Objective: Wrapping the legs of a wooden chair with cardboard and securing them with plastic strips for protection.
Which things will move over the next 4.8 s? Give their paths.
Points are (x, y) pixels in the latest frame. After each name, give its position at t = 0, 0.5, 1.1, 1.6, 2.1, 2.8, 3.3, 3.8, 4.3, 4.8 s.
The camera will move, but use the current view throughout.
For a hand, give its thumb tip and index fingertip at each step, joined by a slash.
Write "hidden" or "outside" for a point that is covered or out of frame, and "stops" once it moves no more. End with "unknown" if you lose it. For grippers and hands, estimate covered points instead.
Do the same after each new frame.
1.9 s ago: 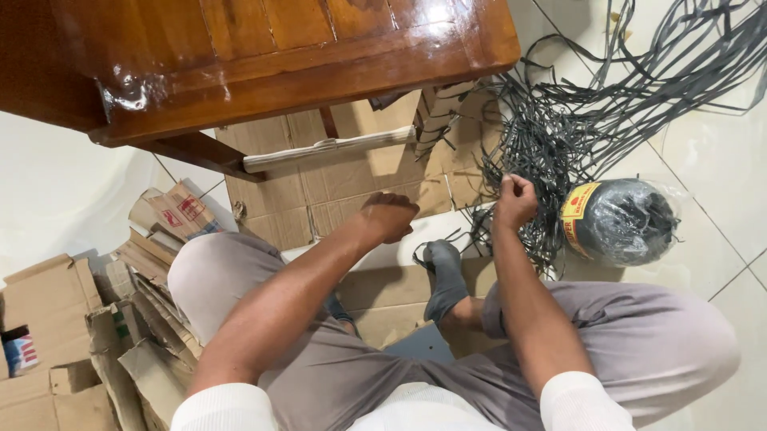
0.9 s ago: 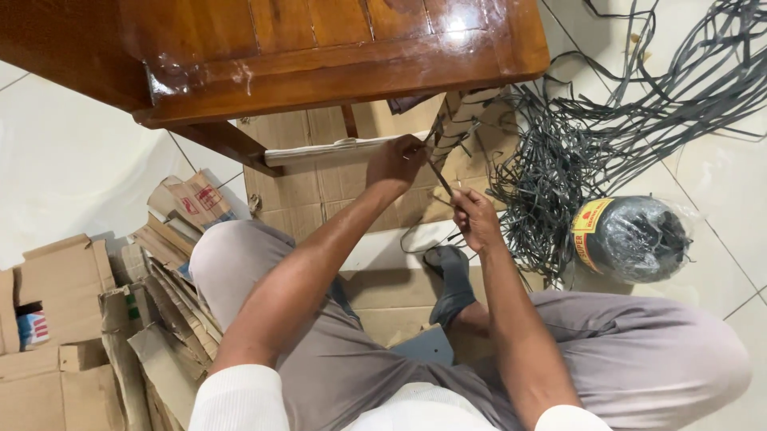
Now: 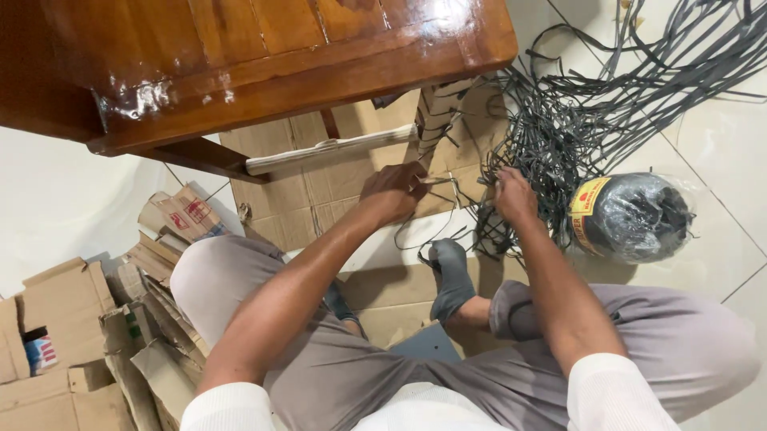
long black plastic strip: (436, 231) (436, 231) (436, 231) (377, 234) (437, 207) hidden hidden hidden hidden hidden
black plastic strip: (494, 180) (488, 125) (416, 188) (333, 165) (303, 142) (383, 152) (387, 156) (393, 161) (391, 161) (394, 149)
left hand: (428, 187)/(423, 178) (434, 185)/(430, 173) (406, 177)/(410, 164) (342, 170)/(345, 162) (301, 150)/(306, 142) (361, 131)/(363, 126) (383, 144)/(379, 134) (385, 127)/(382, 130) (387, 127)/(383, 121) (392, 122)/(387, 118)
right hand: (496, 185)/(497, 173) (513, 146)/(510, 136) (422, 195)/(417, 192) (385, 245)/(389, 246) (445, 179)/(442, 183) (397, 157)/(395, 161) (398, 150)/(397, 154) (400, 150)/(400, 147) (396, 150)/(398, 150) (397, 158)/(391, 162)

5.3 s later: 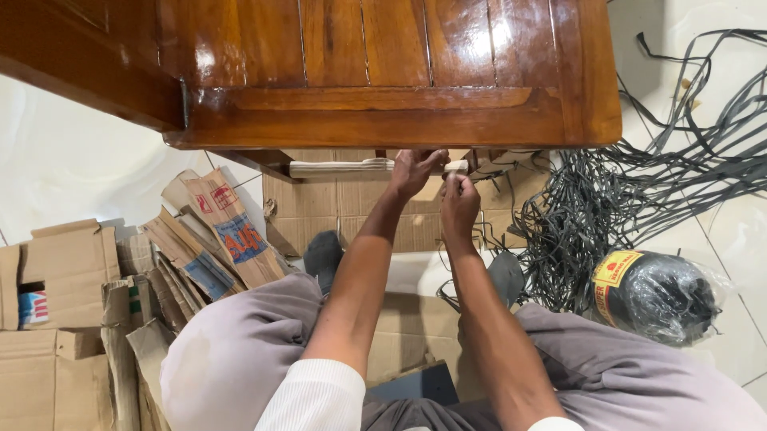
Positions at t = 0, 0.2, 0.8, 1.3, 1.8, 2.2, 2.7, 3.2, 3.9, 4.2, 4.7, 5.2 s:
left hand: (445, 151)/(445, 155) (445, 158)/(445, 158) (448, 160)/(448, 160) (449, 164)/(449, 164) (451, 172)/(452, 170) (452, 172)/(453, 170) (445, 183)/(453, 169) (451, 178)/(451, 171) (455, 165)/(448, 167) (458, 174)/(456, 168) (451, 158)/(447, 157) (445, 152)/(441, 157)
right hand: (451, 173)/(443, 182) (454, 165)/(448, 176) (457, 180)/(448, 182) (456, 193)/(448, 177) (452, 183)/(455, 179) (454, 181)/(455, 177) (461, 182)/(469, 182) (459, 180)/(462, 179) (469, 175)/(467, 177) (466, 174)/(462, 175) (468, 179)/(468, 180) (464, 191)/(462, 197)

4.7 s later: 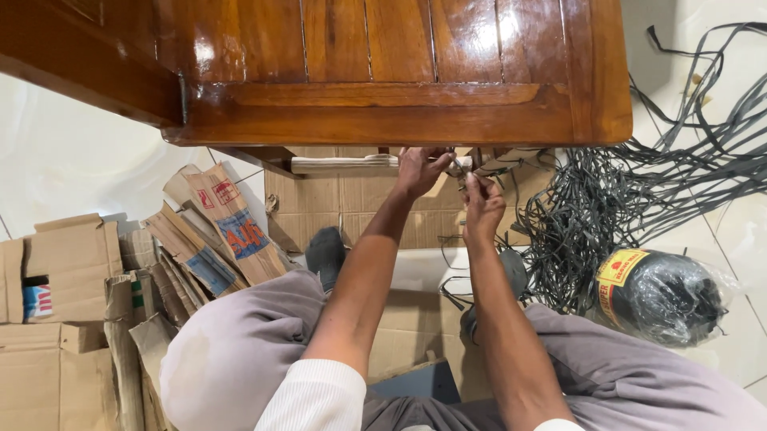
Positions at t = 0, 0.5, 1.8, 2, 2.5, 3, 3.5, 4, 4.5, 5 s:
right hand: (471, 176)/(471, 178) (467, 189)/(465, 195) (455, 171)/(458, 167) (455, 169)/(460, 168) (462, 167)/(462, 172) (457, 171)/(458, 163) (454, 172)/(457, 168) (455, 170)/(454, 166) (456, 170)/(453, 167) (455, 182)/(455, 182)

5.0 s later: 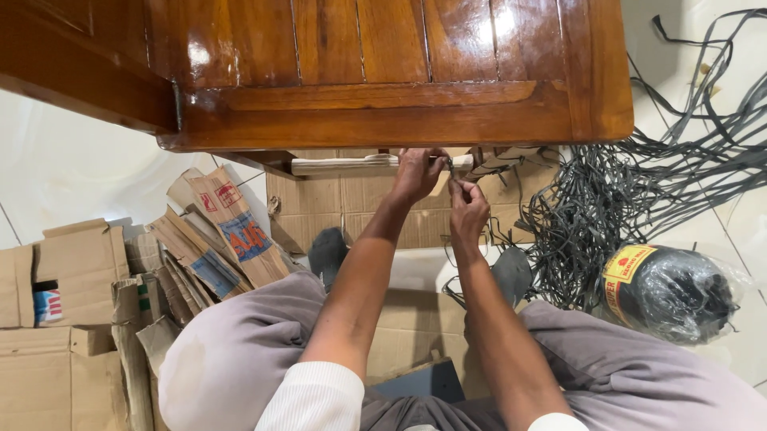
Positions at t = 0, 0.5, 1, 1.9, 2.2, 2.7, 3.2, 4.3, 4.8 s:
black plastic strip: hidden hidden (471, 225) (493, 230) (481, 226) (446, 214) (430, 203) (405, 203) (407, 210)
left hand: (445, 159)/(444, 158) (453, 167)/(449, 161) (446, 175)/(436, 145) (484, 226)/(484, 219) (485, 217)/(486, 215) (437, 190)/(435, 198) (420, 184)/(414, 184) (415, 158)/(404, 150) (417, 156)/(411, 155)
right hand: (454, 181)/(454, 182) (444, 201)/(441, 201) (475, 221)/(477, 222) (525, 217)/(513, 217) (494, 223)/(480, 232) (459, 230)/(460, 235) (440, 215)/(439, 221) (417, 177)/(414, 170) (417, 176)/(414, 173)

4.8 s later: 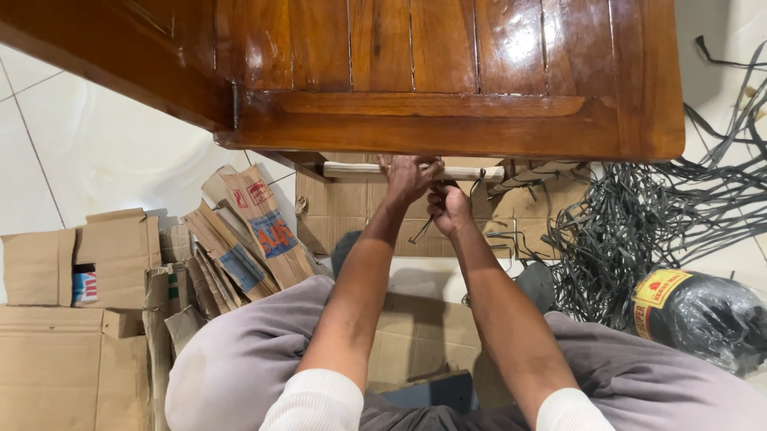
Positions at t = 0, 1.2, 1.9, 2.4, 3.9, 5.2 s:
black plastic strip: (428, 215) (437, 158) (436, 160) (433, 172) (437, 175) (441, 174)
right hand: (440, 182)/(437, 178) (447, 143)/(439, 152) (461, 173)/(448, 182) (437, 178)/(438, 162) (436, 198)/(437, 199) (449, 185)/(456, 192)

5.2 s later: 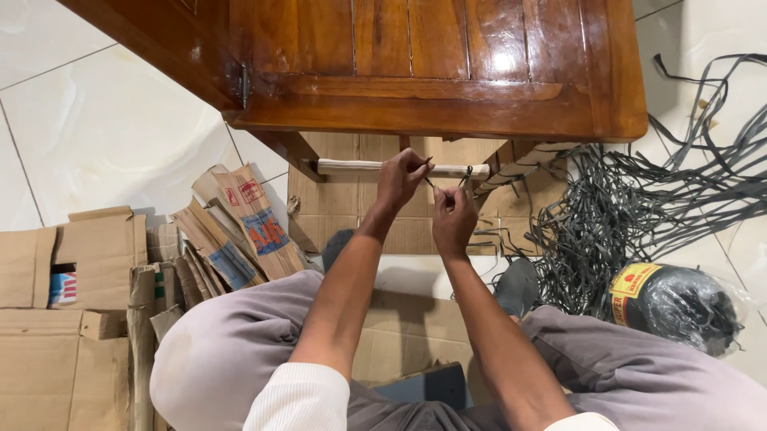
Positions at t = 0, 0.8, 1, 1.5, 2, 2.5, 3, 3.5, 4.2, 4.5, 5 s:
left hand: (431, 163)/(421, 163) (429, 175)/(426, 167) (432, 175)/(427, 166) (428, 169)/(426, 161) (426, 168)/(424, 160) (412, 150)/(420, 153) (428, 168)/(428, 165) (416, 154)/(413, 158) stops
right hand: (437, 188)/(444, 195) (424, 178)/(426, 173) (428, 174)/(429, 169) (437, 167)/(447, 165) (432, 175)/(433, 175) (436, 172)/(432, 174) (436, 174)/(433, 176) (430, 191)/(431, 193) (430, 197)/(427, 195) (436, 182)/(435, 176) (424, 176)/(426, 172)

